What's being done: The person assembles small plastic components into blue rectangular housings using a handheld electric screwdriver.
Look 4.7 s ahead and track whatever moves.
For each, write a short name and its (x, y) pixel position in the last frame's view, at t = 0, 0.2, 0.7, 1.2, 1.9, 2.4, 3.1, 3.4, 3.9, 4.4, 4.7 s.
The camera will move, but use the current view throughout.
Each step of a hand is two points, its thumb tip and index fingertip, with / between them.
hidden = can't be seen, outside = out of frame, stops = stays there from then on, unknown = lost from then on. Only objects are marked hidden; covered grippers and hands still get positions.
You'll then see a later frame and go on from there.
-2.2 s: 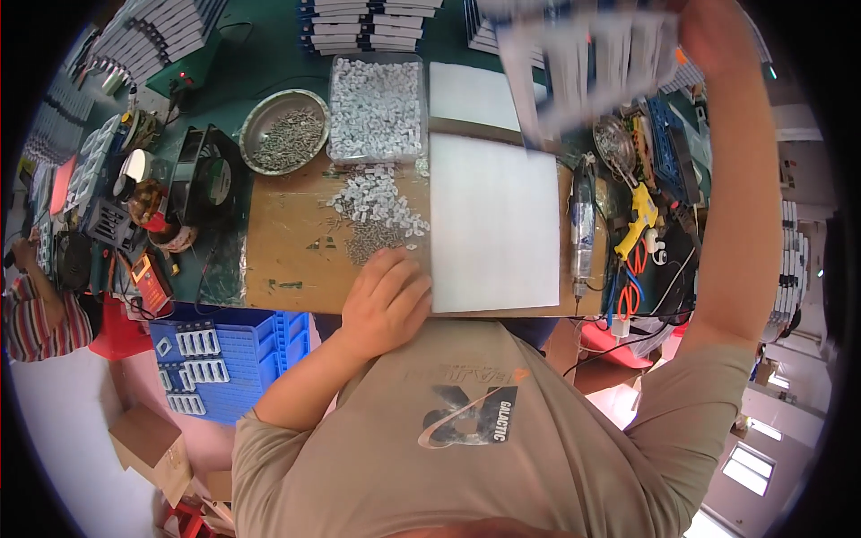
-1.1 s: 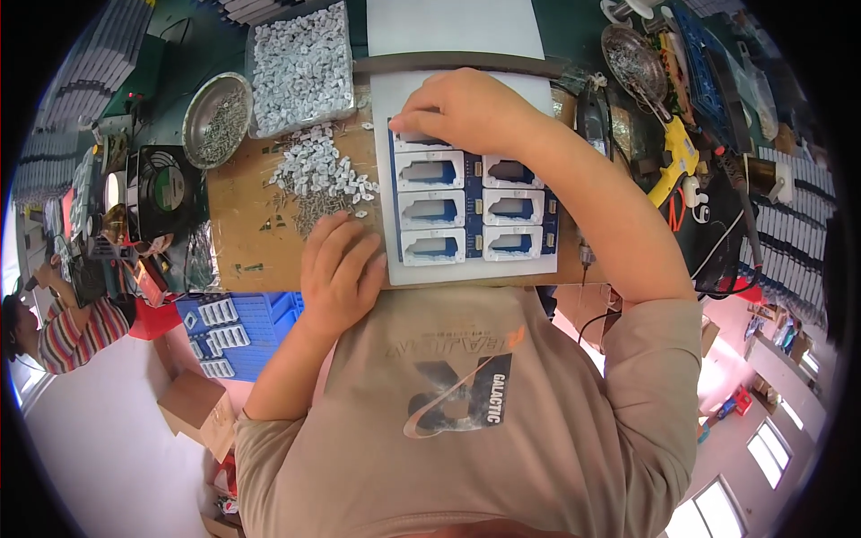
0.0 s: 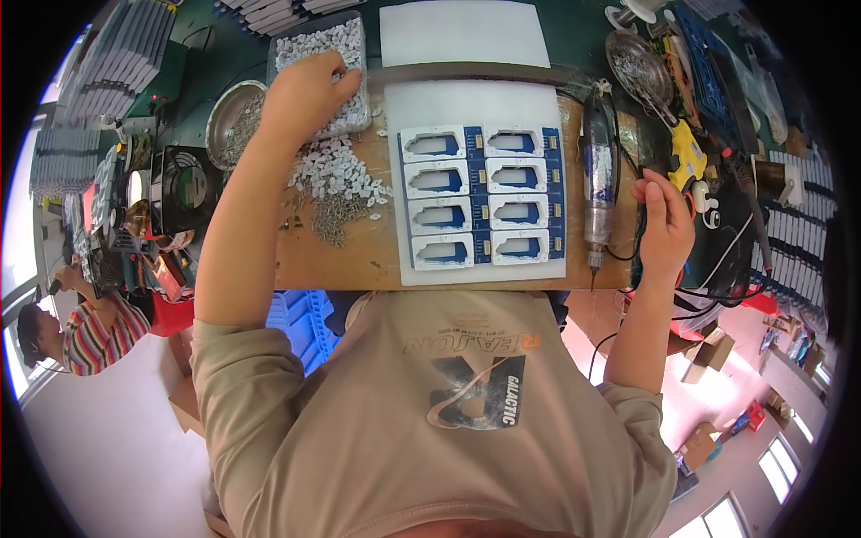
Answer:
electric screwdriver: (599, 168) (599, 168) (599, 168) (599, 165) (708, 193) (677, 177) (663, 183) (643, 182) (626, 175) stops
left hand: (354, 73)/(337, 72) (345, 85)/(330, 80) (384, 197)/(381, 190) (351, 173)/(358, 169) (387, 257)/(384, 193) (411, 276)/(393, 200) (416, 267)/(415, 224) (401, 264)/(397, 224) (362, 245)/(357, 236) stops
right hand: (649, 186)/(645, 172) (643, 184)/(640, 172) (632, 186)/(633, 172) (583, 173)/(617, 143) (720, 200)/(712, 151) (659, 183)/(692, 129) (660, 210)/(663, 124) (648, 222)/(661, 130) (647, 243)/(665, 129) (659, 236)/(668, 127) (654, 241)/(664, 126)

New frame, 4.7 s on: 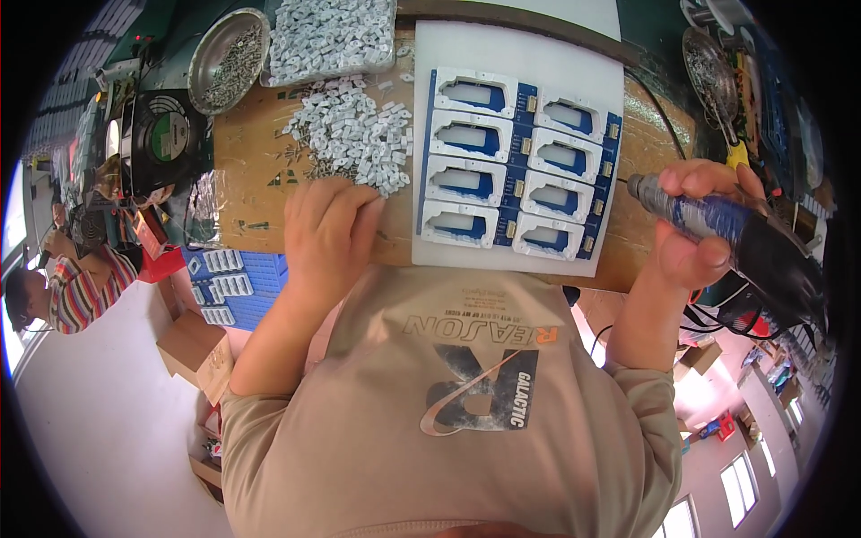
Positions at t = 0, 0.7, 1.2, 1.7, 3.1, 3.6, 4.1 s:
electric screwdriver: (729, 229) (728, 233) (725, 236) (725, 234) (775, 127) (753, 102) (752, 106)
left hand: (373, 207)/(370, 199) (383, 227)/(380, 216) (380, 226)/(376, 220) (381, 213)/(375, 211) (574, 107)/(567, 100) stops
right hand: (708, 283)/(741, 156) (703, 286)/(741, 155) (687, 289)/(736, 162) (687, 281)/(729, 155) (802, 184)/(699, 14) (752, 158)/(683, 14) (756, 146)/(682, 11)

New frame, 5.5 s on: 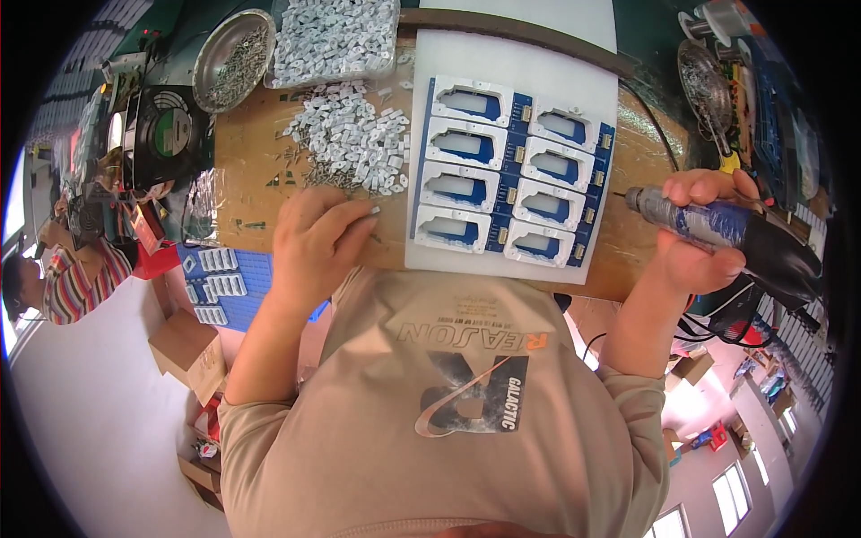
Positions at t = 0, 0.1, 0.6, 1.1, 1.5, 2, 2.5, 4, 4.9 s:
electric screwdriver: (730, 229) (730, 229) (728, 229) (728, 229) (728, 230) (726, 227) (726, 231) (753, 164) (719, 137)
left hand: (364, 221)/(362, 208) (368, 221)/(367, 209) (348, 212)/(348, 199) (343, 217)/(342, 207) (333, 216)/(330, 207) (326, 217)/(324, 211) (347, 212)/(344, 206) (528, 136)/(531, 126) (530, 136)/(530, 126)

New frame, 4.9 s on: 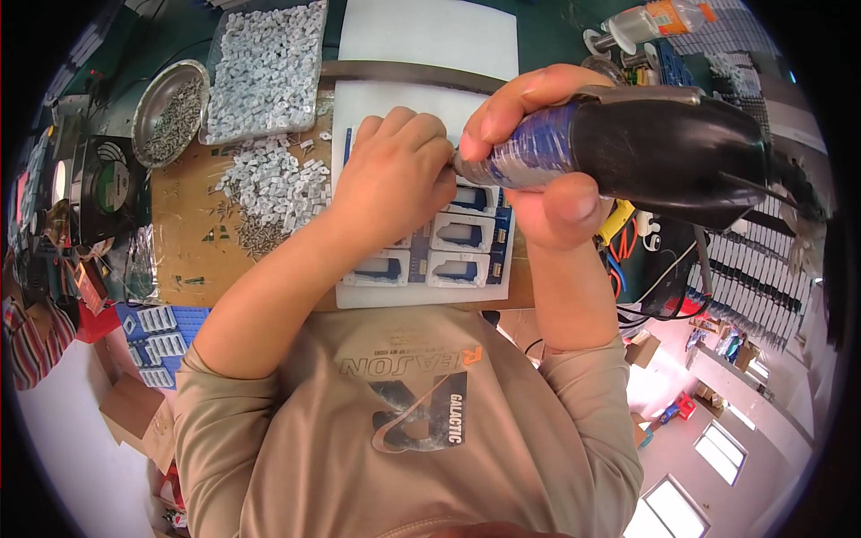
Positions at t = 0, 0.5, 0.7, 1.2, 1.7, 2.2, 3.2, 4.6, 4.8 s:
electric screwdriver: (599, 151) (589, 149) (603, 147) (641, 241) (636, 238) (637, 240) (660, 254) (629, 188) (622, 186)
left hand: (441, 172)/(440, 162) (440, 172)/(442, 161) (442, 168)/(439, 160) (261, 259)/(257, 248) (268, 263)/(267, 259) (293, 264)/(294, 255) (341, 235)/(346, 223) (466, 187)/(466, 176) (469, 186)/(469, 175)
right hand: (574, 214)/(510, 64) (530, 224)/(495, 71) (572, 198)/(539, 52) (650, 293)/(646, 185) (646, 297)/(640, 184) (651, 300)/(644, 189) (666, 327)/(659, 195) (615, 246)/(559, 95) (600, 253)/(547, 93)

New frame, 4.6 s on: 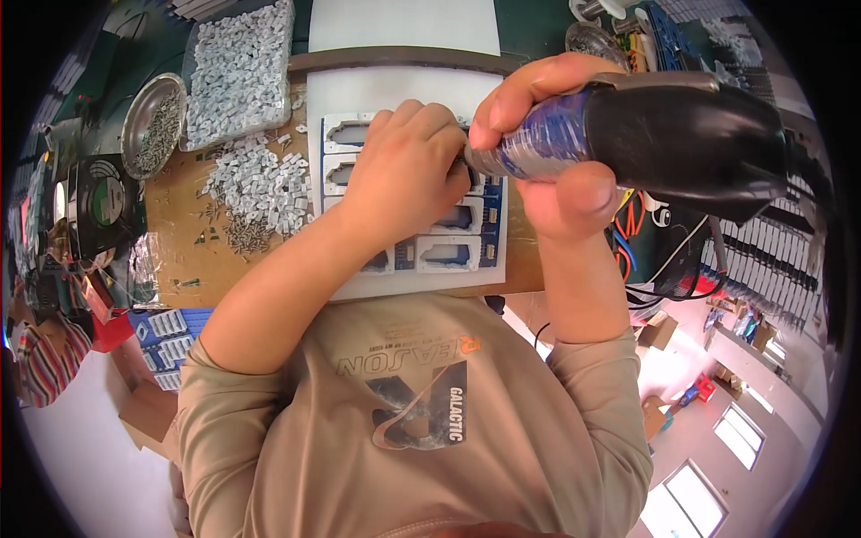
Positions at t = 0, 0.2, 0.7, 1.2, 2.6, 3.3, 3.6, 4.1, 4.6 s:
electric screwdriver: (612, 140) (602, 138) (661, 205) (637, 205) (640, 202) (644, 208) (642, 209) (643, 212) (675, 203)
left hand: (453, 166)/(452, 154) (456, 165)/(454, 153) (418, 173)/(418, 154) (275, 244)/(270, 236) (274, 254)/(273, 246) (288, 243)/(286, 237) (294, 240)/(291, 233) (286, 241)/(288, 233) (460, 167)/(459, 159)
right hand: (593, 209)/(523, 49) (573, 219)/(509, 49) (681, 318)/(658, 123) (648, 275)/(634, 138) (658, 272)/(635, 139) (659, 285)/(641, 146) (658, 286)/(639, 146) (650, 275)/(624, 150) (687, 299)/(655, 112)

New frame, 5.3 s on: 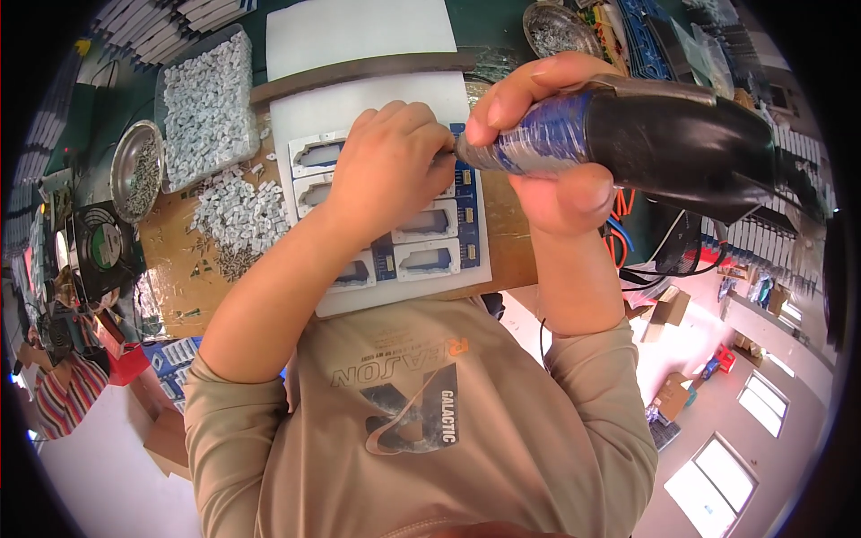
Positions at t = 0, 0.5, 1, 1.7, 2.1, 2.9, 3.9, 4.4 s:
electric screwdriver: (612, 137) (590, 133) (648, 181) (613, 204) (621, 198) (617, 204) (622, 233) (636, 254)
small white plastic clip: hidden hidden hidden hidden (287, 263) (288, 262) (311, 248) hidden
left hand: (443, 159)/(439, 150) (443, 158)/(438, 152) (415, 159)/(409, 147) (295, 265)/(293, 257) (268, 266)/(263, 260) (278, 270)/(276, 265) (298, 259)/(298, 249) (449, 199)/(451, 189)
right hand: (589, 202)/(518, 46) (561, 190)/(506, 48) (678, 268)/(627, 89) (621, 281)/(598, 134) (633, 275)/(605, 127) (633, 286)/(608, 134) (625, 309)/(606, 156) (641, 364)/(625, 149)

